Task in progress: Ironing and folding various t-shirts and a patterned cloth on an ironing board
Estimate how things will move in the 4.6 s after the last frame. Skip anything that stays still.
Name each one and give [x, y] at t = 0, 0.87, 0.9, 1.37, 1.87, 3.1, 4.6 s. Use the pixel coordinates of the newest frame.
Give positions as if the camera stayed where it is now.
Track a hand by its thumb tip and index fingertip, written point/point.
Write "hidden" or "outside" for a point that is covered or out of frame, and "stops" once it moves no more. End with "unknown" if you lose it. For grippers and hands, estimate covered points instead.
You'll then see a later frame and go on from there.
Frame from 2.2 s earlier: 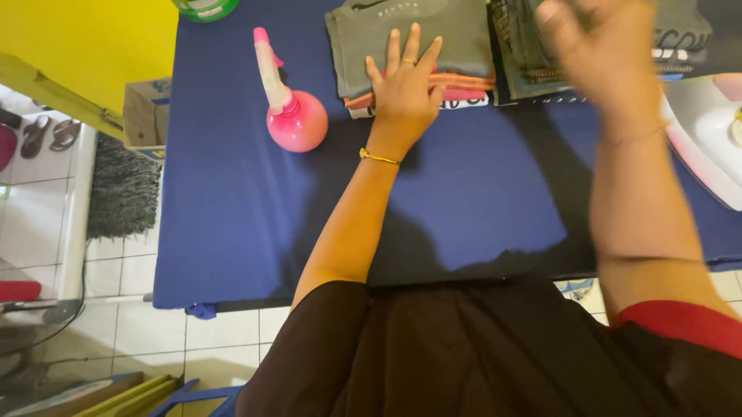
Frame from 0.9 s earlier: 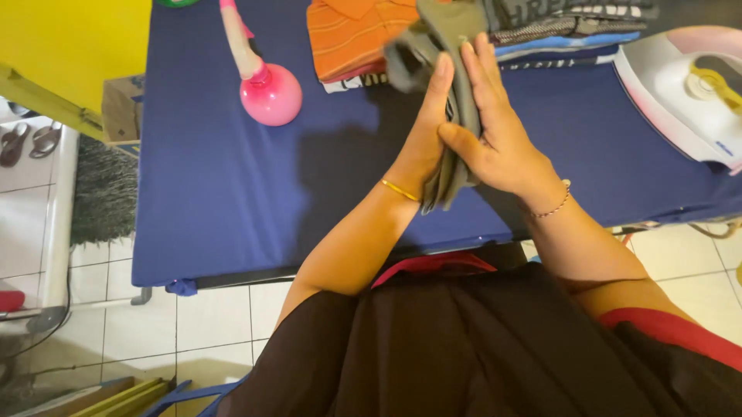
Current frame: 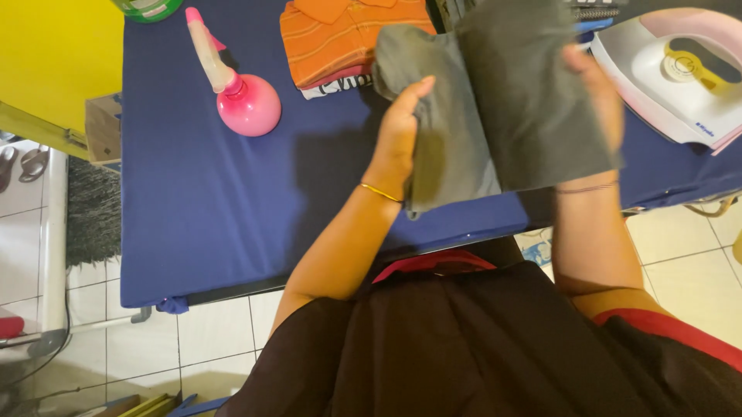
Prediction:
gray Nevada t-shirt: [487, 110] [507, 130] [507, 129] [506, 130] [511, 128] [508, 133] [514, 146]
white and pink iron: [675, 75] [675, 75] [675, 75] [675, 75] [675, 75] hidden [572, 83]
left hand: [427, 87]/[436, 77] [474, 157]/[470, 116] [475, 157]/[471, 116] [474, 158]/[468, 120] [477, 164]/[469, 124] [504, 137]/[496, 96] [506, 149]/[502, 83]
right hand: [554, 73]/[541, 65] [514, 129]/[524, 97] [514, 129]/[524, 97] [432, 78]/[425, 61] [394, 85]/[393, 67] unknown

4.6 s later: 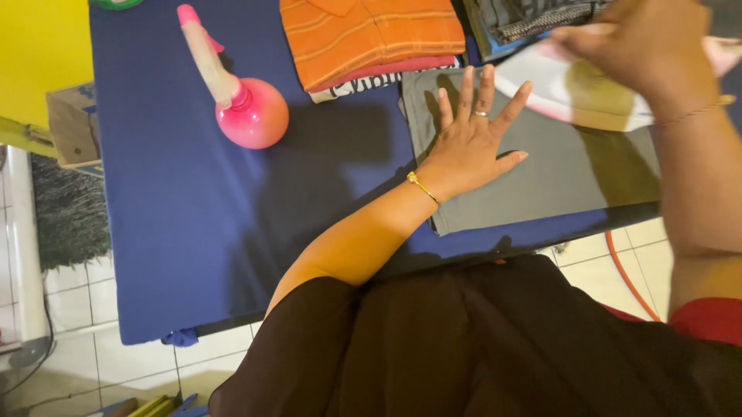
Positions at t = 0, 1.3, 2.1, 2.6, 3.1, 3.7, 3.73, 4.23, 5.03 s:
gray Nevada t-shirt: [536, 151] [521, 137] [523, 136] [527, 141] [525, 150] [533, 138] [535, 139] [534, 149] [526, 154]
white and pink iron: [597, 81] [544, 170] [575, 196] [659, 159] [552, 97] [652, 81] [654, 82] [594, 92] [577, 99]
left hand: [525, 153]/[527, 84] [472, 90]/[468, 75] [483, 117]/[475, 82] [486, 223]/[503, 158] [482, 226]/[497, 137] [482, 176]/[487, 141] [482, 167]/[485, 137] [492, 87]/[480, 47] [471, 79]/[444, 34]
right hand: [551, 33]/[599, 40] [489, 171]/[545, 160] [516, 198]/[566, 180] [643, 108]/[680, 122] [488, 64]/[541, 69] [628, 22]/[676, 45] [632, 22]/[676, 37] [524, 71]/[568, 80] [499, 88]/[539, 88]

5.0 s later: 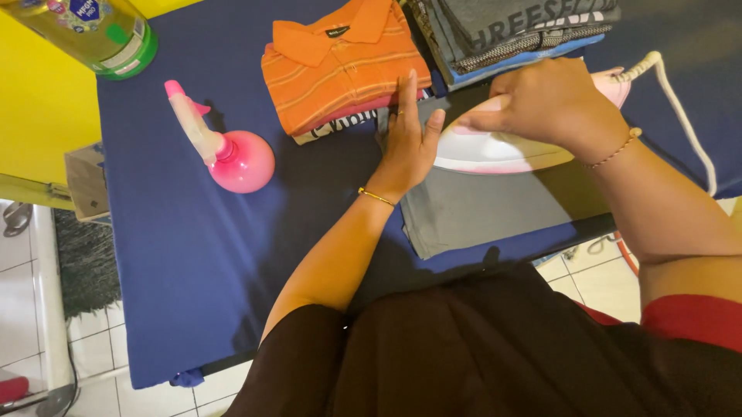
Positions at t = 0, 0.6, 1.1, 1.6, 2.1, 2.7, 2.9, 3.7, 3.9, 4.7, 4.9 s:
gray Nevada t-shirt: [501, 176] [513, 163] [509, 161] [503, 160] [449, 167] [452, 166] [470, 177] [467, 172] [464, 176] [501, 127] [520, 135]
white and pink iron: [524, 130] [689, 88] [668, 96] [618, 115] stops
left hand: [439, 113]/[412, 74] [470, 155]/[461, 119] [476, 159]/[474, 121] [487, 177]/[482, 135] [379, 114]/[377, 90] [406, 134]/[387, 90] [429, 143]/[403, 120] [433, 147]/[419, 135] [428, 147]/[424, 127] [429, 158]/[427, 150] [405, 121]/[418, 93]
right hand: [466, 118]/[506, 114] [678, 24]/[708, 46] unknown

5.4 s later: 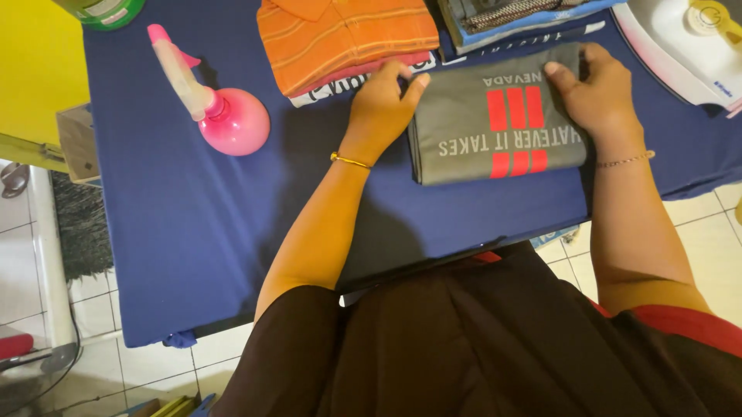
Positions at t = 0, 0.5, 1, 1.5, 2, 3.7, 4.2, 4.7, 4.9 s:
gray Nevada t-shirt: [499, 118] [497, 114] [495, 117] [496, 117] [499, 115] [503, 125] [500, 137] stops
white and pink iron: [690, 46] [690, 46] [690, 46] [690, 46] [690, 46] hidden [545, 94] [531, 140] [549, 100]
left hand: [422, 77]/[410, 81] [414, 76]/[415, 65] [402, 72]/[409, 63] [407, 91]/[410, 63] [406, 78]/[410, 64] [465, 114]/[450, 71] [432, 130]/[423, 55] [416, 86]/[409, 46] [419, 80]/[413, 48]
right hand: [552, 66]/[564, 59] [559, 60]/[578, 60] [453, 151]/[451, 107] [454, 157]/[451, 112] [455, 162]/[449, 119] unknown

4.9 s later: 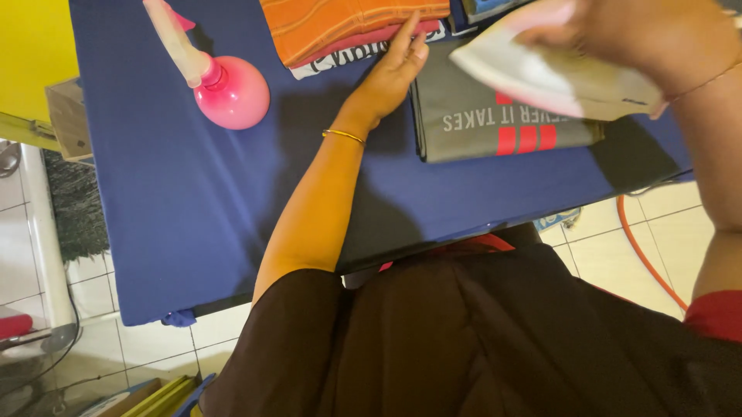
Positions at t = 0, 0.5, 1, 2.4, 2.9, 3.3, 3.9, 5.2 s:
gray Nevada t-shirt: [507, 102] [507, 102] [507, 102] [509, 97] [506, 88] [511, 87] [508, 85] [501, 88]
white and pink iron: [559, 67] [525, 70] [592, 85] [605, 63] [714, 31] [703, 7] [726, 16] [726, 16]
left hand: [423, 49]/[417, 14] [393, 29]/[407, 5] [402, 33]/[410, 11] [452, 129]/[434, 24] [496, 120]/[508, 65] [502, 126]/[509, 84] [500, 128]/[508, 87] [427, 68]/[425, 41]
right hand: [520, 36]/[565, 53] [473, 44]/[494, 41] [560, 61]/[612, 32] [573, 28]/[638, 28] outside outside [557, 80]/[563, 73] [566, 73]/[582, 53]

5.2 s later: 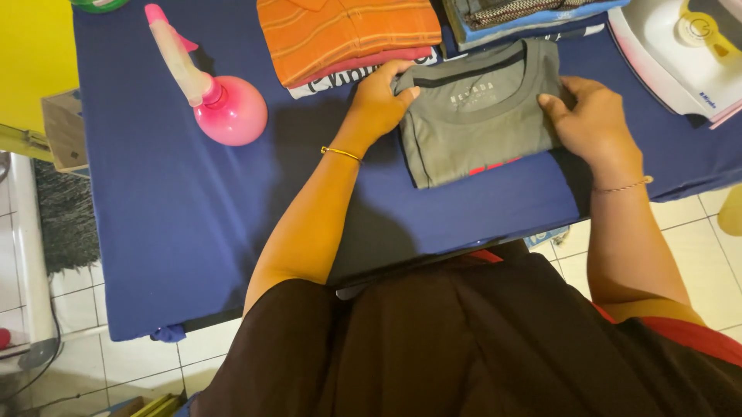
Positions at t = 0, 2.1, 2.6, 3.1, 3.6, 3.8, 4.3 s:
white and pink iron: [686, 56] [528, 116] [523, 118] [486, 134] [596, 93] [549, 124] [635, 95]
left hand: [414, 91]/[413, 65] [391, 92]/[387, 80] [388, 91]/[385, 82] [384, 87]/[383, 79] stops
right hand: [545, 98]/[560, 79] [520, 114]/[549, 79] [486, 115]/[515, 101] [455, 152]/[488, 119] [569, 65]/[614, 65] [533, 112]/[552, 95] [615, 62]/[652, 59]

